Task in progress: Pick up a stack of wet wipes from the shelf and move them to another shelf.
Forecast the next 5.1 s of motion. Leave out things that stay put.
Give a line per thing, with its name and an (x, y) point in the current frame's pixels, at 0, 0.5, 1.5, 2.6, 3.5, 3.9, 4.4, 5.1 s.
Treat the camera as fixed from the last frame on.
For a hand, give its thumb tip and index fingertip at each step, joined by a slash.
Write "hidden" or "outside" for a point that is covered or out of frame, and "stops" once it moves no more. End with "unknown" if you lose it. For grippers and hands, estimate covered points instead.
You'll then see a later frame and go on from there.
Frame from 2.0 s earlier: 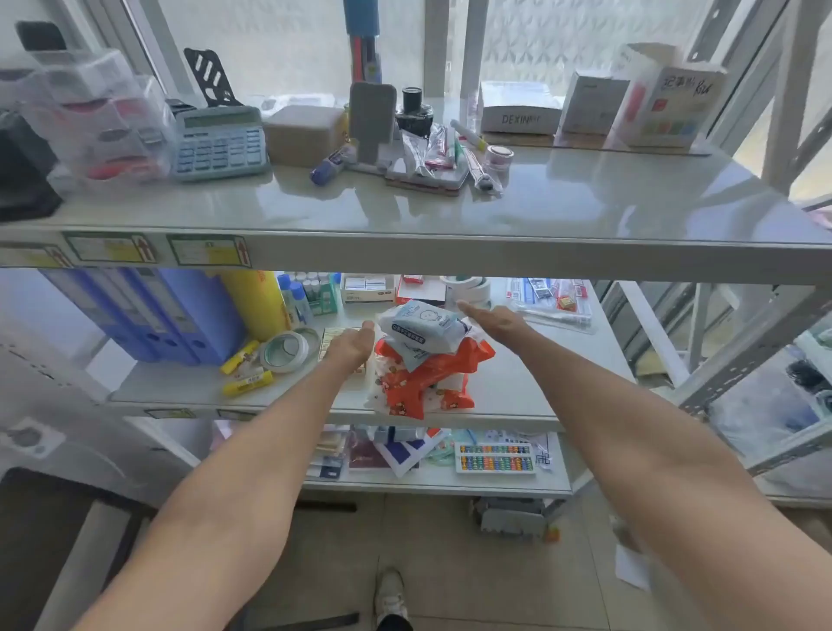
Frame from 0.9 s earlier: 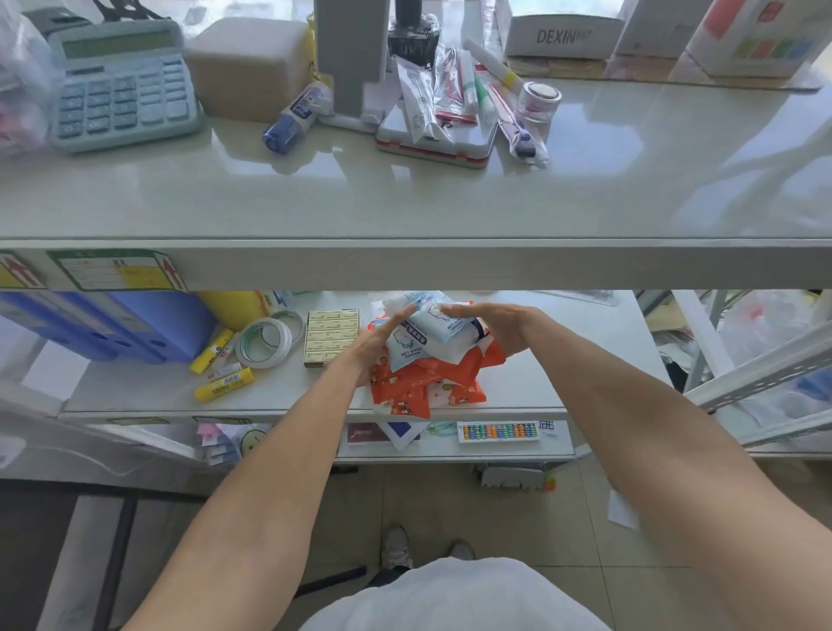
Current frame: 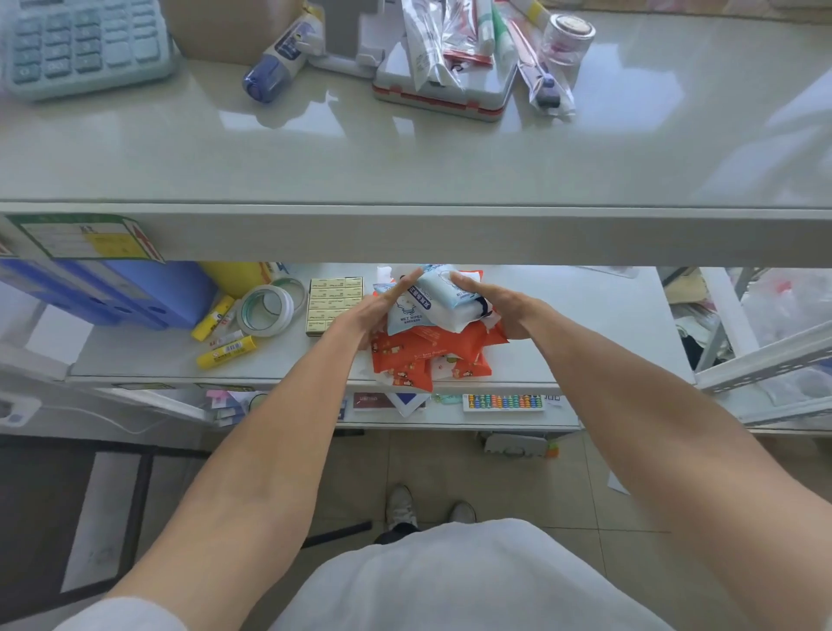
small light blue wipes pack: (446, 289) (440, 291) (505, 318) outside outside outside outside outside
small light blue wipes pack: (407, 314) (402, 322) (454, 340) (751, 484) outside outside outside outside
purple and white wipes pack: (442, 308) (436, 315) (495, 341) (801, 540) outside outside outside outside
orange and white wipes pack: (435, 342) (436, 351) (487, 381) (737, 554) outside outside outside outside
left hand: (423, 273)/(424, 309) (419, 282)/(424, 317) (484, 307)/(474, 328) outside/(778, 494) outside outside outside outside
right hand: (446, 278)/(445, 310) (445, 288)/(446, 312) (511, 316)/(498, 327) outside/(797, 514) outside outside outside outside

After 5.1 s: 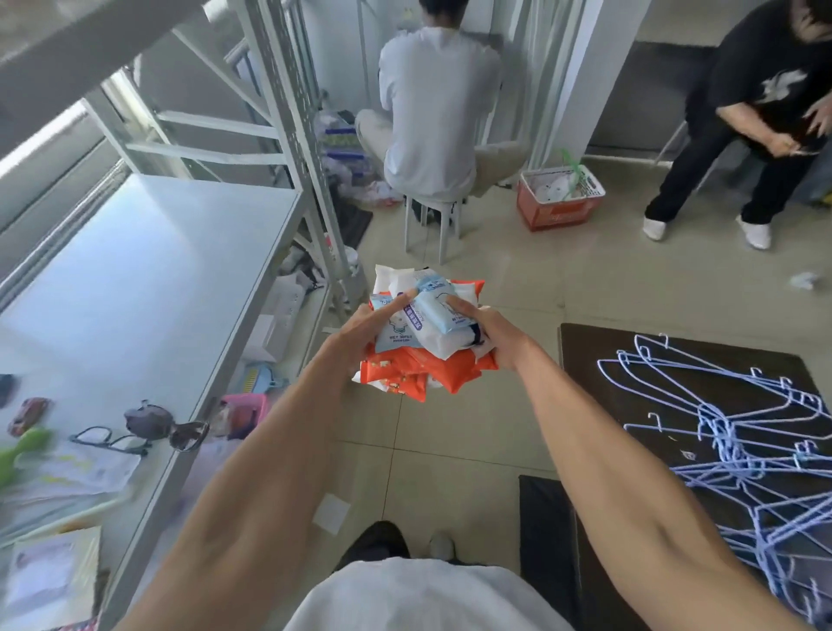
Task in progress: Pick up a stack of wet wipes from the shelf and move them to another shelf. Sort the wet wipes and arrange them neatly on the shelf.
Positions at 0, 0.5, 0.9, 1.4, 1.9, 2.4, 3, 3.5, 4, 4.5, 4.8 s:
small light blue wipes pack: (441, 303) (380, 212) (278, 177) (187, 193) (132, 235) (121, 251) (126, 239) (125, 219) (133, 216) (158, 232) (155, 235)
small light blue wipes pack: (393, 327) (347, 246) (260, 219) (187, 256) (145, 308) (134, 321) (131, 306) (108, 298) (100, 303) (142, 339) (153, 369)
purple and white wipes pack: (435, 328) (382, 240) (290, 210) (208, 240) (164, 284) (152, 297) (140, 290) (133, 284) (129, 298) (116, 317) (120, 307)
orange and white wipes pack: (433, 364) (385, 262) (304, 218) (236, 223) (194, 257) (185, 277) stops
left hand: (421, 295)/(416, 313) (362, 204)/(362, 231) (262, 177)/(273, 204) (173, 212)/(182, 241) (117, 268)/(139, 289) (102, 276)/(134, 304) (104, 283)/(94, 319) (106, 267)/(97, 297) (124, 295)/(120, 307) (103, 326)/(100, 339) (128, 312)/(123, 316)
right hand: (440, 306)/(432, 317) (382, 214)/(382, 234) (278, 174)/(281, 189) (187, 199)/(185, 218) (129, 241)/(139, 265) (123, 255)/(143, 270) (125, 248)/(109, 253) (121, 237)/(116, 250) (146, 245)/(137, 240) (166, 254)/(155, 241) (169, 258)/(167, 259)

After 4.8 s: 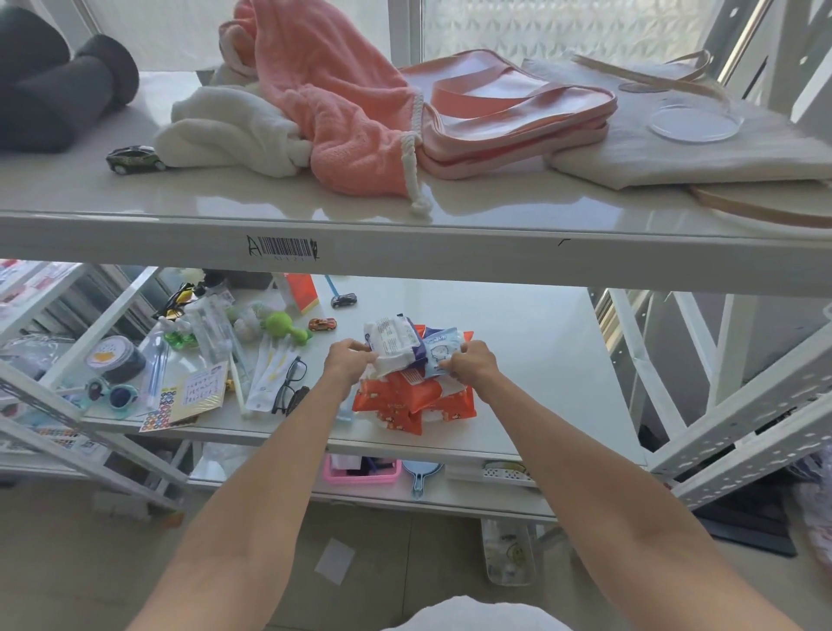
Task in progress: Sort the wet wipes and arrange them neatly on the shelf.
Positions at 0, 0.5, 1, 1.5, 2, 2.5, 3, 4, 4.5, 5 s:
small light blue wipes pack: (442, 350) (445, 349) (461, 353) (470, 351) (557, 409) (600, 418) stops
small light blue wipes pack: (346, 406) (346, 406) (346, 406) (346, 406) (346, 406) (346, 406) (346, 406) (338, 379) (317, 329) (529, 339)
purple and white wipes pack: (394, 345) (398, 335) (415, 334) (411, 351) (403, 349) stops
left hand: (375, 357)/(370, 355) (385, 350)/(369, 325) (397, 344)/(409, 326) (404, 360)/(404, 350) (537, 416)/(544, 397) (585, 456)/(589, 416) (406, 362)/(420, 366) (337, 387)/(320, 390) (321, 325)/(317, 345) (527, 339)/(521, 360)
right hand: (440, 365)/(448, 361) (440, 364)/(450, 357) (458, 369)/(466, 363) (468, 367)/(474, 359) (554, 420)/(568, 409) (602, 449)/(615, 417) (487, 353)/(473, 337) (323, 411)/(325, 409) (322, 335)/(328, 334) (537, 339)/(533, 341)

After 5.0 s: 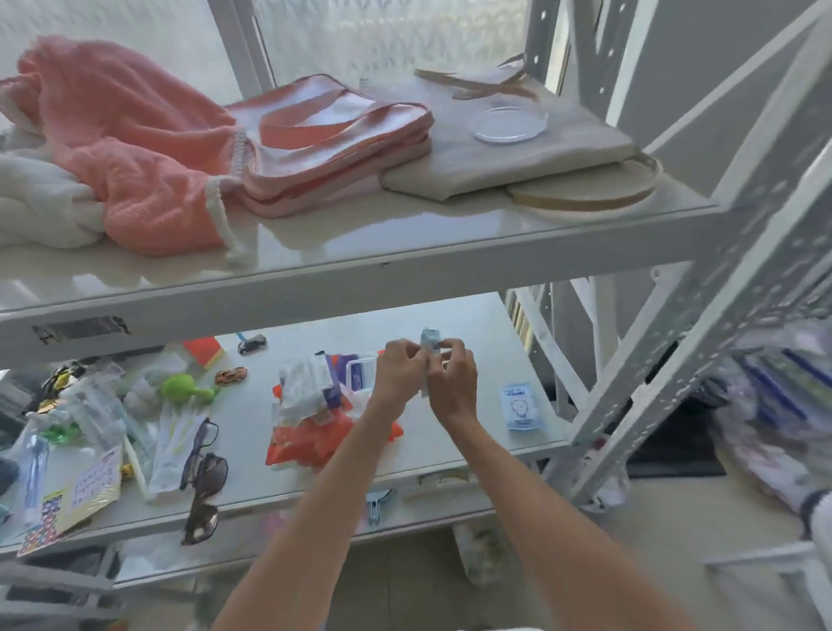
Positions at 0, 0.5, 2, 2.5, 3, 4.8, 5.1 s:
small light blue wipes pack: (429, 349) (463, 390) (490, 400) stops
purple and white wipes pack: (309, 386) (309, 386) (313, 384) (295, 366) (347, 361) (445, 408) (445, 408)
purple and white wipes pack: (356, 373) (356, 373) (356, 373) (356, 373) hidden (413, 371) (411, 395)
orange and white wipes pack: (324, 429) (324, 429) (324, 429) (324, 429) (324, 429) (324, 429) (323, 399)
left hand: (427, 350)/(425, 371) (454, 394)/(470, 400) (304, 380)/(283, 388) (300, 364)/(288, 371) (337, 335)/(351, 353) (395, 365)/(378, 355) (385, 406)/(391, 392)
right hand: (435, 348)/(435, 349) (477, 403)/(467, 395) (329, 382)/(334, 388) (299, 375)/(309, 370) (340, 345)/(360, 342) (411, 362)/(426, 359) (409, 392)/(427, 383)

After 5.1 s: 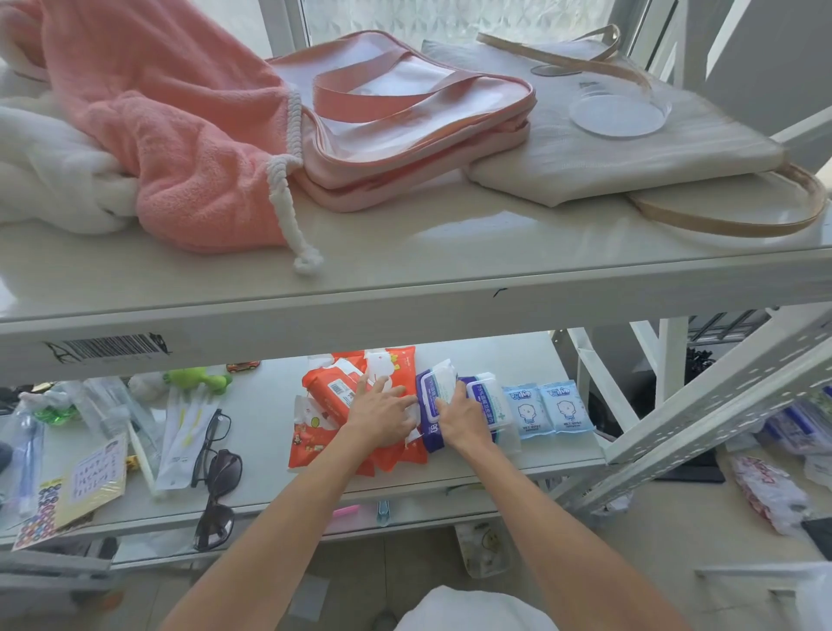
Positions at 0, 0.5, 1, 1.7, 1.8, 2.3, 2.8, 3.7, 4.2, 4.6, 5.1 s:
purple and white wipes pack: (441, 401) (438, 398) (428, 418) stops
orange and white wipes pack: (351, 403) (341, 416) (350, 384) (459, 423) stops
orange and white wipes pack: (322, 424) (322, 424) (339, 431) (455, 365) (474, 383) (473, 384) (472, 387) stops
orange and white wipes pack: (400, 377) (400, 377) (400, 377) (400, 377) (400, 377) (400, 377) (365, 396) (323, 394) (237, 425) (256, 432) (270, 431)
orange and white wipes pack: hidden hidden hidden (339, 407) (339, 407) (339, 407) (339, 407) (339, 407) (339, 407) (353, 413) (369, 414)
orange and white wipes pack: hidden hidden hidden (314, 421) (314, 421) (313, 421) (282, 419) (271, 411) (296, 470) hidden hidden
left hand: (415, 412)/(418, 395) (374, 396)/(377, 373) (316, 425)/(303, 440) (423, 365)/(410, 366) (427, 382)/(417, 386) (338, 419)/(286, 405) (315, 422)/(254, 418) (287, 416)/(271, 395) (266, 409)/(284, 407) (287, 404)/(281, 404) (294, 401)/(286, 399)
right hand: (439, 398)/(457, 388) (420, 397)/(433, 381) (352, 417)/(387, 368) (480, 356)/(483, 367) (488, 378)/(508, 389) (510, 371)/(537, 376) (366, 438)/(379, 422) (356, 412)/(408, 391) (309, 396)/(329, 395) (352, 420)/(382, 404) (421, 384)/(430, 347)

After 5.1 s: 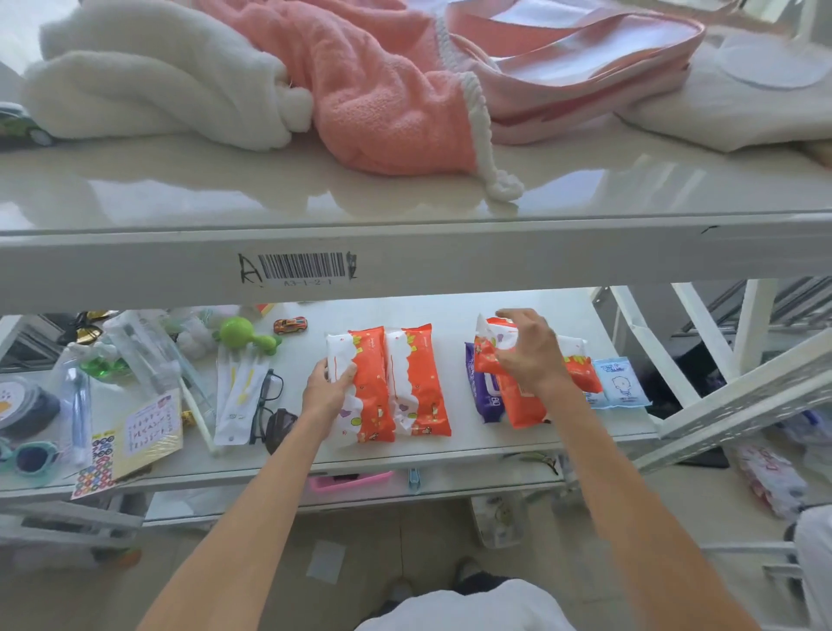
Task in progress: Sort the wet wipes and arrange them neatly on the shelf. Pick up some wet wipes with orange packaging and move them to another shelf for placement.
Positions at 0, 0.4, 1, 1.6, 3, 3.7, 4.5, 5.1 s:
orange and white wipes pack: (523, 401) (523, 401) (523, 401) (504, 351) (406, 366) (394, 384) (315, 477) outside
orange and white wipes pack: (533, 358) (521, 344) (424, 371) (427, 370) (436, 360) (432, 375) (359, 428) outside
orange and white wipes pack: (361, 385) (389, 387) (394, 377) (407, 385) (366, 361) (365, 382) (307, 594) outside
orange and white wipes pack: (417, 380) (417, 380) (417, 380) (417, 380) (447, 425) (448, 440) (407, 499) outside
left hand: (353, 363)/(340, 362) (377, 376)/(358, 366) (373, 378)/(355, 369) (384, 358)/(381, 353) (384, 360)/(341, 363) (386, 374)/(368, 381) (307, 476)/(302, 477) outside
right hand: (491, 350)/(498, 314) (519, 368)/(537, 328) (427, 369)/(447, 346) (483, 365)/(532, 338) (425, 348)/(458, 348) (404, 367)/(427, 377) (337, 449)/(333, 454) outside

